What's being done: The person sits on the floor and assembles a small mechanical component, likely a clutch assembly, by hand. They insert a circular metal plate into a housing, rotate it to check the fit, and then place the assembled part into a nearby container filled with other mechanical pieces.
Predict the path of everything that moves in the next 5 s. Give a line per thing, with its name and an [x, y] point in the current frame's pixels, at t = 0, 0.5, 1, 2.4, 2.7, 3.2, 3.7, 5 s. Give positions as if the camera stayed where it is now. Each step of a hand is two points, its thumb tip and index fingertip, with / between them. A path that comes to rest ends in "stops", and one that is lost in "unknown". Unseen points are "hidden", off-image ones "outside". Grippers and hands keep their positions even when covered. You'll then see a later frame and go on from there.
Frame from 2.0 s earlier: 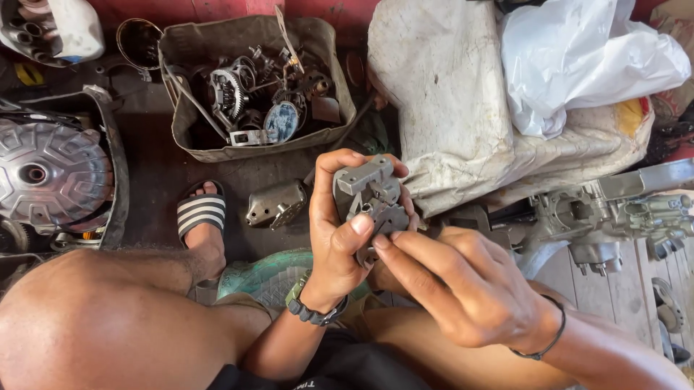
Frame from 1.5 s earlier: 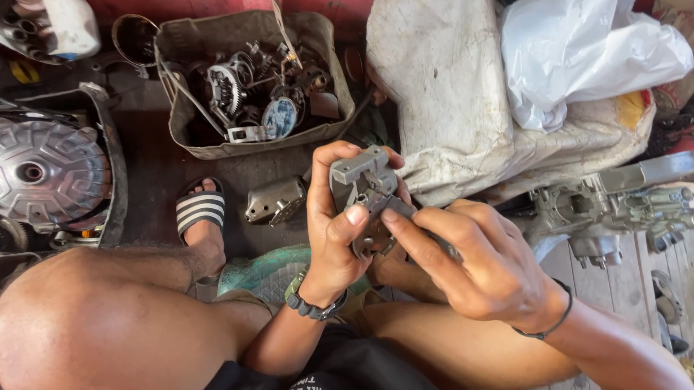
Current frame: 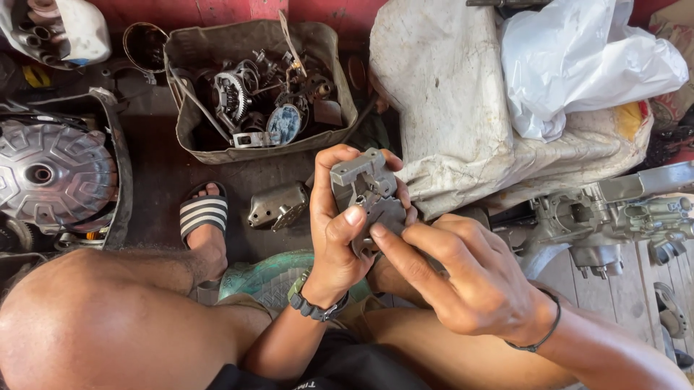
folded grey sandpaper strip: hidden [430, 232] hidden [413, 228] [416, 224] [416, 229] [422, 233] [436, 229]
left hand: [360, 210]/[358, 163] [361, 207]/[354, 159] [358, 207]/[354, 161] [361, 201]/[364, 160] [361, 197]/[364, 156] [363, 199]/[367, 159] [370, 195]/[382, 159] [370, 191]/[383, 160]
right hand: [407, 256]/[385, 230] [408, 239]/[390, 214] [406, 258]/[379, 230] [405, 246]/[384, 225] [407, 245]/[383, 214] [403, 244]/[385, 220] [412, 247]/[389, 220] [382, 275]/[397, 206]

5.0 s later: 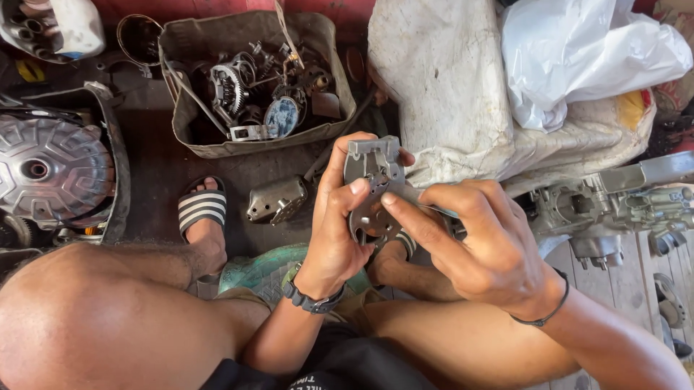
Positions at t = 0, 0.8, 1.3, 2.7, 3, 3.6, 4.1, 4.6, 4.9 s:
grey metal housing with round plate: [374, 187] [366, 186] stops
folded grey sandpaper strip: [433, 219] [425, 213] [427, 241] [425, 240] [426, 226] [426, 223] [426, 244] [427, 232] [425, 217]
left hand: [365, 181]/[379, 149] [359, 190]/[357, 148] [359, 204]/[348, 158] [353, 202]/[345, 154] [356, 198]/[347, 152] [355, 199]/[349, 151] [354, 200]/[351, 154] [356, 200]/[351, 154] [355, 196]/[354, 150]
right hand: [378, 266]/[393, 196] [420, 223]/[392, 201] [415, 247]/[382, 221] [413, 254]/[379, 225] [409, 238]/[383, 213] [410, 236]/[384, 212] [410, 253]/[379, 223] [407, 249]/[383, 220] [410, 232]/[389, 208]

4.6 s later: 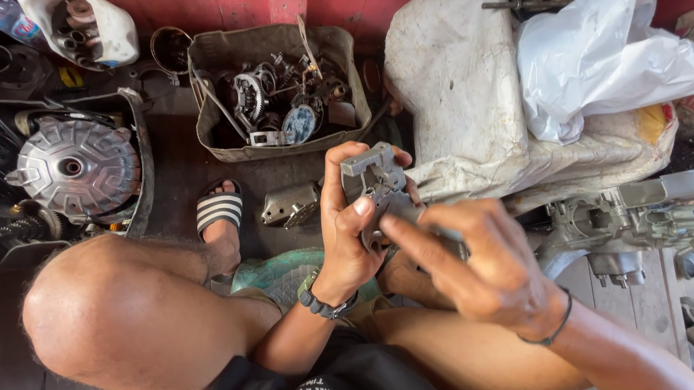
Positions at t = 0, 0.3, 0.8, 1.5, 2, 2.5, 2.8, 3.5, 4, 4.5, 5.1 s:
grey metal housing with round plate: [377, 192] [377, 189] [382, 195] [381, 190] [377, 187] [361, 188] [356, 188] [372, 199] [365, 188] [374, 191] [375, 194]
folded grey sandpaper strip: [438, 234] [436, 220] [435, 231] [413, 235] [411, 230] [424, 214] [407, 214] [438, 223] [418, 206] [431, 217] [434, 228]
left hand: [370, 200]/[367, 157] [369, 196]/[370, 154] [370, 199]/[379, 159] [372, 184]/[378, 152] [367, 180]/[374, 150] [341, 200]/[351, 147] [340, 211]/[338, 149] [360, 228]/[354, 170] [344, 205]/[352, 159] [350, 206]/[362, 165] [361, 208]/[369, 167]
right hand: [418, 250]/[395, 221] [421, 234]/[401, 209] [414, 247]/[396, 220] [414, 255]/[396, 237] [408, 250]/[392, 235] [452, 226]/[439, 208] [427, 239]/[410, 216] [406, 216]/[408, 213] [392, 206]/[396, 181] [391, 217]/[402, 211] [387, 224]/[408, 218]

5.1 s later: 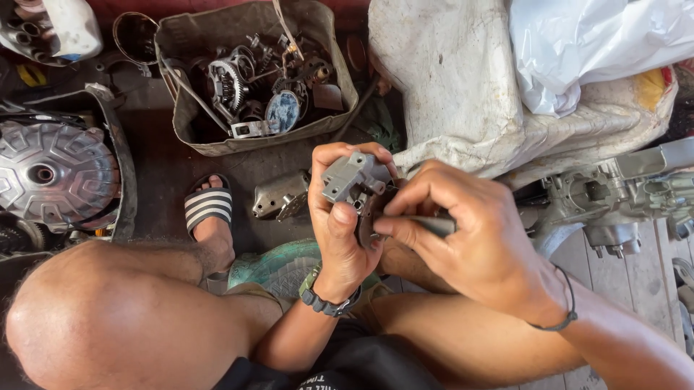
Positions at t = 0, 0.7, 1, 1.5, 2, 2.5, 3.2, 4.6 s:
folded grey sandpaper strip: [426, 224] [440, 212] [433, 230] [437, 221] [438, 219] [431, 235] [438, 225] [419, 241]
left hand: [344, 212]/[352, 162] [353, 201]/[370, 158] [353, 205]/[371, 162] [355, 204]/[370, 161] [352, 204]/[370, 162] [349, 203]/[369, 160] [344, 210]/[365, 162] [336, 227]/[350, 172]
right hand: [375, 223]/[398, 215] [390, 208]/[412, 203] [380, 230]/[407, 227] [380, 223]/[408, 217] [381, 223]/[412, 221] [381, 235]/[410, 236] [381, 224]/[411, 224] [374, 236]/[407, 241]

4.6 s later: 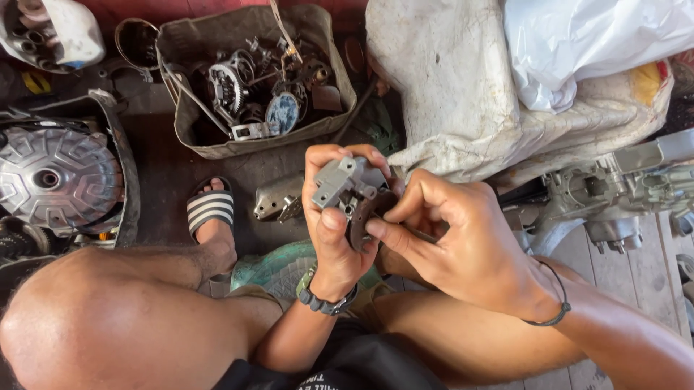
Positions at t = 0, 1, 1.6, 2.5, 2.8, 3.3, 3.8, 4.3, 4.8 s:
folded grey sandpaper strip: [415, 232] [414, 239] [419, 230] [415, 233] [419, 222] [414, 228] [424, 213] [419, 224] [415, 225]
left hand: [332, 216]/[346, 166] [329, 226]/[350, 170] [337, 220]/[353, 167] [337, 218]/[355, 166] [343, 226]/[356, 167] [343, 224]/[359, 163] [340, 219]/[356, 163] [337, 223]/[354, 166] [333, 216]/[350, 164]
right hand: [371, 228]/[403, 232] [370, 238]/[403, 243] [374, 232]/[407, 237] [368, 238]/[397, 240] [375, 230]/[408, 230] [370, 238]/[409, 233] [377, 219]/[415, 218] [372, 236]/[406, 234] [370, 232]/[408, 233]

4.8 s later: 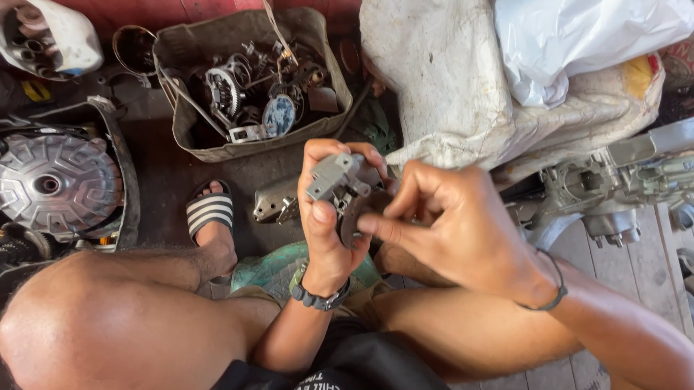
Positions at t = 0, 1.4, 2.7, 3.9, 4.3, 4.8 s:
grey metal housing with round plate: [346, 194] [333, 174] [332, 174] [304, 201] [309, 200] [309, 206]
folded grey sandpaper strip: [407, 220] [401, 217] [401, 197] [375, 201] [379, 209] [383, 220]
left hand: [323, 211]/[341, 161] [300, 164]/[323, 131] [305, 168]/[314, 146] [287, 210]/[280, 176] [296, 208]/[287, 176] [290, 210]/[287, 178]
right hand: [363, 228]/[400, 228] [364, 223]/[373, 170] [372, 204]/[385, 182] [352, 209]/[359, 187] [354, 203]/[353, 188] [355, 222]/[356, 203]

